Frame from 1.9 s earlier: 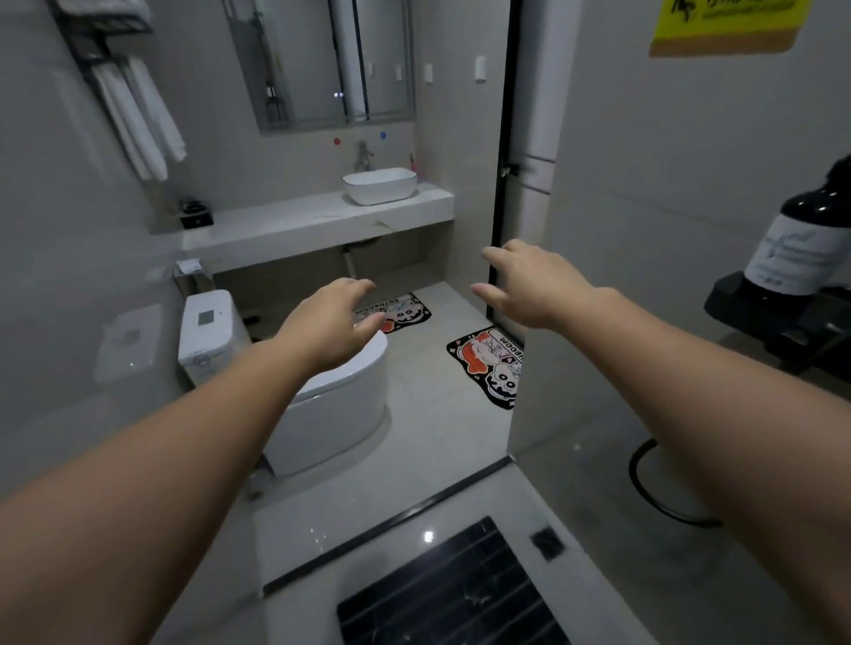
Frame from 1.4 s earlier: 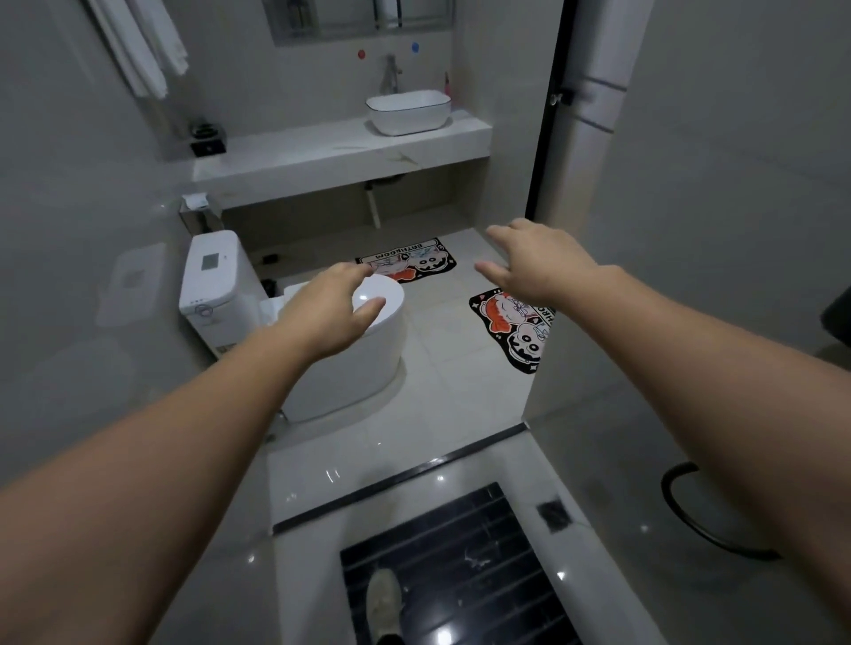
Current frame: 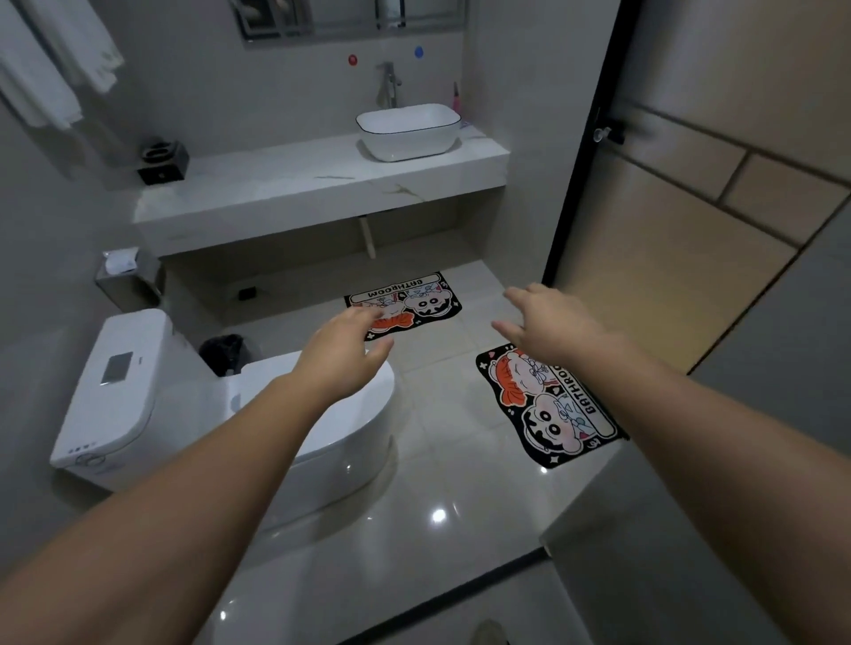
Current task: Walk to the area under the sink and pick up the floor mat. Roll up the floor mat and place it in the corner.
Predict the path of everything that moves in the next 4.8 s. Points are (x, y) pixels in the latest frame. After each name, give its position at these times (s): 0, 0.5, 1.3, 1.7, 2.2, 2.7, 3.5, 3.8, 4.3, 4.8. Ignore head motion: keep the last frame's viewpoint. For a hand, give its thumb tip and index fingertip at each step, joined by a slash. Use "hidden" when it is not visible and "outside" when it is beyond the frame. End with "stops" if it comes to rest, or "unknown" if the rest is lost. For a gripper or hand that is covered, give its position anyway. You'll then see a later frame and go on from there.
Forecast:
left hand: (390, 334)/(381, 303) (403, 274)/(391, 251) (386, 200)/(378, 188) (392, 178)/(384, 172) (389, 169)/(381, 165) (380, 166)/(377, 163) (403, 201)/(404, 200) (400, 229)/(399, 234) (405, 269)/(405, 266) (407, 279)/(409, 273)
right hand: (492, 318)/(506, 290) (478, 260)/(487, 243) (444, 185)/(453, 175) (452, 167)/(457, 160) (443, 162)/(445, 157) (430, 161)/(436, 162) (442, 197)/(446, 200) (434, 233)/(438, 233) (434, 268)/(438, 268) (446, 295)/(449, 294)

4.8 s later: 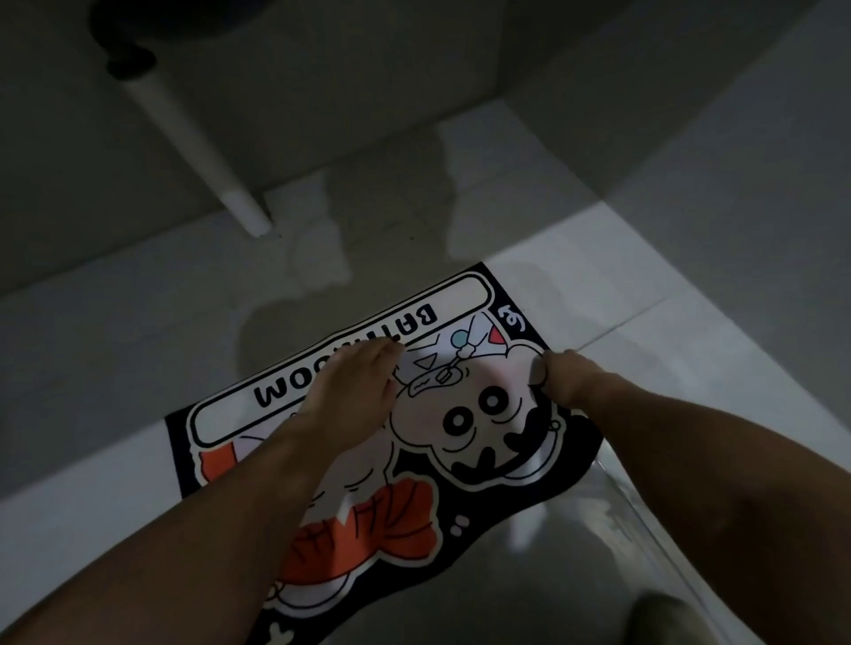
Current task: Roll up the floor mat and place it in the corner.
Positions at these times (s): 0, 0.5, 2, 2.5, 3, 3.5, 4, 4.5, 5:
black cartoon bathroom mat: (388, 452) (387, 449) (391, 402) (389, 368) (396, 366) (413, 360) (388, 359) (403, 350) (405, 347)
left hand: (391, 378)/(395, 340) (382, 382)/(389, 345) (327, 297)/(343, 273) (365, 282)/(338, 259) (347, 262)/(357, 237) (371, 329)/(369, 261) (364, 289)/(369, 251) (343, 292)/(352, 275) (362, 325)/(365, 258)
right hand: (546, 386)/(547, 372) (531, 366)/(534, 364) (396, 254)/(388, 247) (387, 256)/(400, 224) (419, 302)/(413, 261) (422, 258)/(411, 232) (449, 297)/(430, 265) (423, 283)/(396, 247) (438, 270)/(415, 241)

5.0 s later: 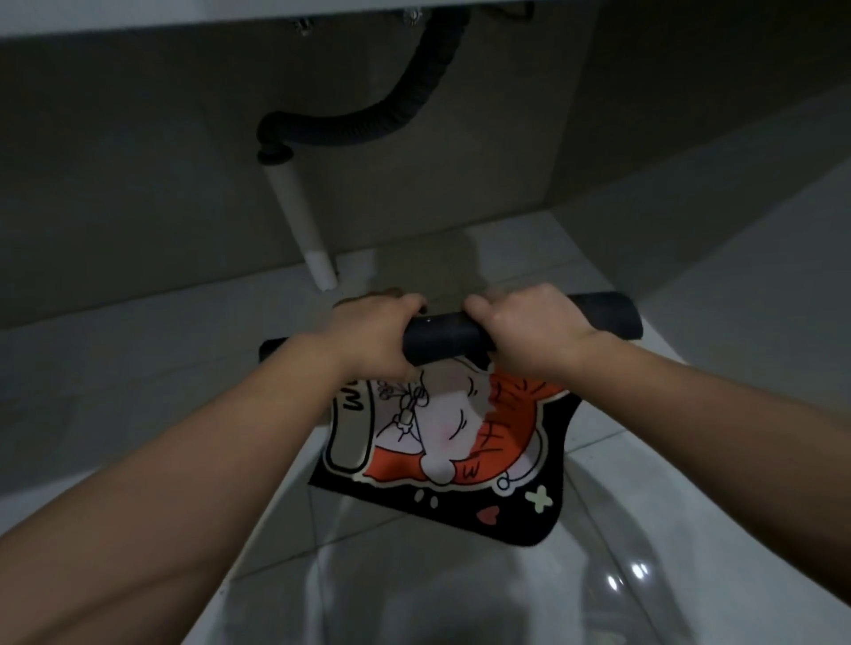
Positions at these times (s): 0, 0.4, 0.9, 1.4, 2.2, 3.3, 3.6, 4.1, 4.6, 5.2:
black cartoon bathroom mat: (445, 399) (437, 380) (448, 371) (436, 339) (441, 345) (448, 344) (442, 342) (445, 335) (449, 339) (454, 336)
left hand: (416, 372)/(428, 318) (405, 345)/(414, 320) (416, 358)/(431, 315) (399, 341)/(414, 307) (401, 344)/(413, 317) (427, 354)/(435, 292) (424, 383)/(423, 338) (414, 355)/(425, 309) (419, 354)/(421, 320) (432, 379)/(430, 319)
right hand: (487, 337)/(472, 311) (474, 358)/(460, 317) (486, 345)/(476, 323) (472, 374)/(457, 325) (477, 378)/(456, 331) (484, 358)/(476, 332) (489, 339)/(478, 313) (480, 373)/(470, 334) (478, 374)/(468, 318) (500, 337)/(475, 306)

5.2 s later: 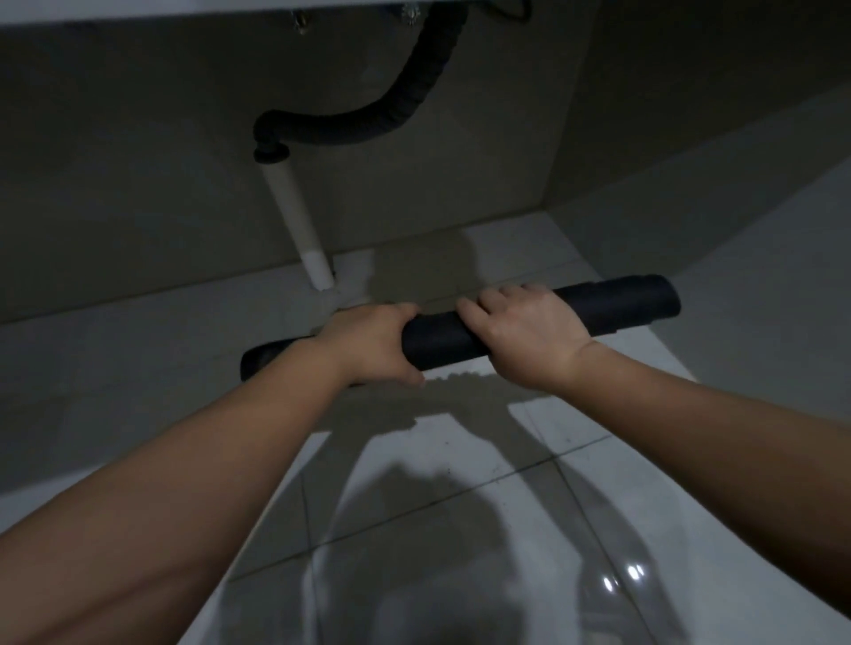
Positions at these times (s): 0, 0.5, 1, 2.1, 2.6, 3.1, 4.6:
black cartoon bathroom mat: (449, 336) (447, 343) (462, 341) (648, 318) (630, 332) (642, 314) (560, 304)
left hand: (427, 380)/(425, 319) (401, 349)/(411, 314) (424, 358)/(434, 326) (629, 323)/(615, 291) unknown
right hand: (496, 338)/(471, 307) (501, 387)/(482, 341) (527, 356)/(494, 308) (669, 359)/(667, 343) (639, 361)/(647, 356) (648, 352)/(649, 329) outside

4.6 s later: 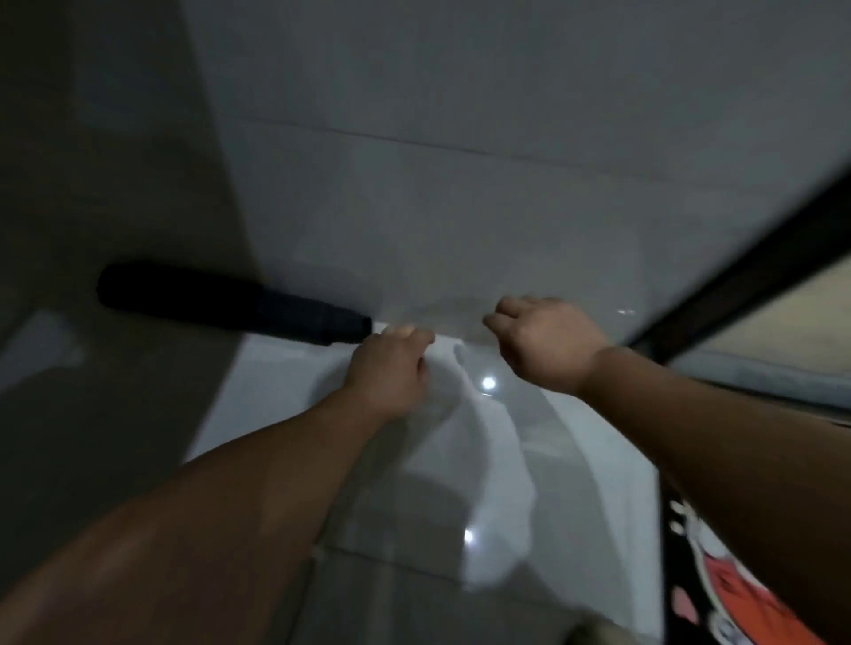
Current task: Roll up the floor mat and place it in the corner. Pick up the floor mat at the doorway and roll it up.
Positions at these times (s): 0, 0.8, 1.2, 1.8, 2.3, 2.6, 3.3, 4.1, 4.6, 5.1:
black cartoon bathroom mat: (738, 585) (738, 585) (738, 585) (748, 548) outside outside outside outside outside outside
left hand: (426, 355)/(435, 330) outside outside outside outside outside outside outside outside outside
right hand: (520, 346)/(515, 337) outside outside outside outside outside outside outside outside outside

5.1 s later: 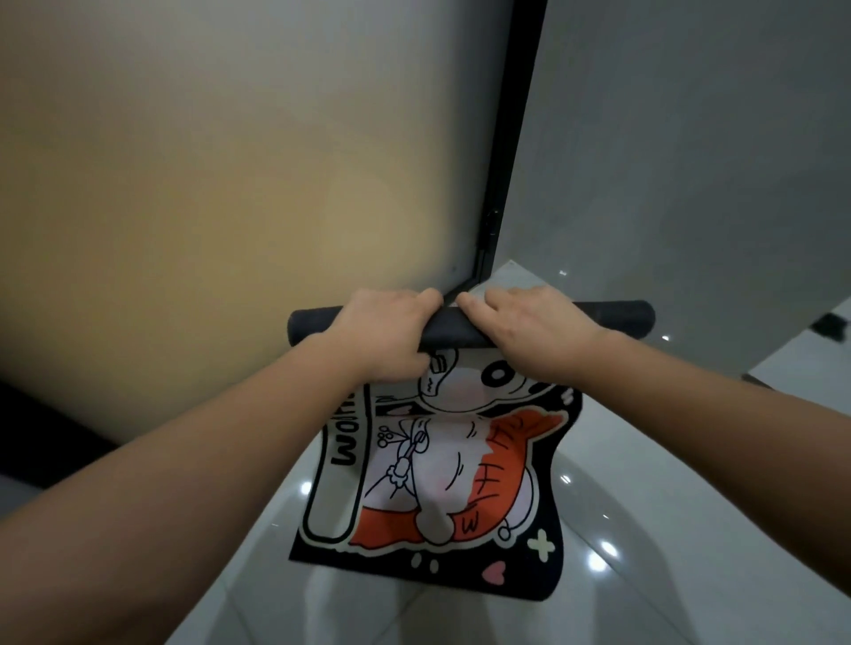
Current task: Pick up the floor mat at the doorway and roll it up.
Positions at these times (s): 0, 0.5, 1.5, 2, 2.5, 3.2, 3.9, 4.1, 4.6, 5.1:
black cartoon bathroom mat: (449, 426) (437, 431) (426, 422) (444, 406) (443, 397) (437, 379) (440, 358) (443, 360) (443, 351) (454, 359)
left hand: (430, 343)/(428, 317) (432, 340)/(430, 320) (425, 358)/(434, 316) (415, 362)/(419, 333) (426, 372)/(436, 325) (415, 350)/(429, 317) (404, 346)/(418, 316) (404, 350)/(421, 308) (409, 353)/(415, 323) (433, 379)/(426, 323)
right hand: (494, 322)/(456, 283) (496, 379)/(477, 346) (486, 370)/(467, 346) (482, 354)/(466, 328) (482, 367)/(468, 350) (481, 380)/(460, 348) (477, 384)/(454, 316) (479, 375)/(463, 345) (477, 362)/(453, 319) (489, 344)/(473, 323)

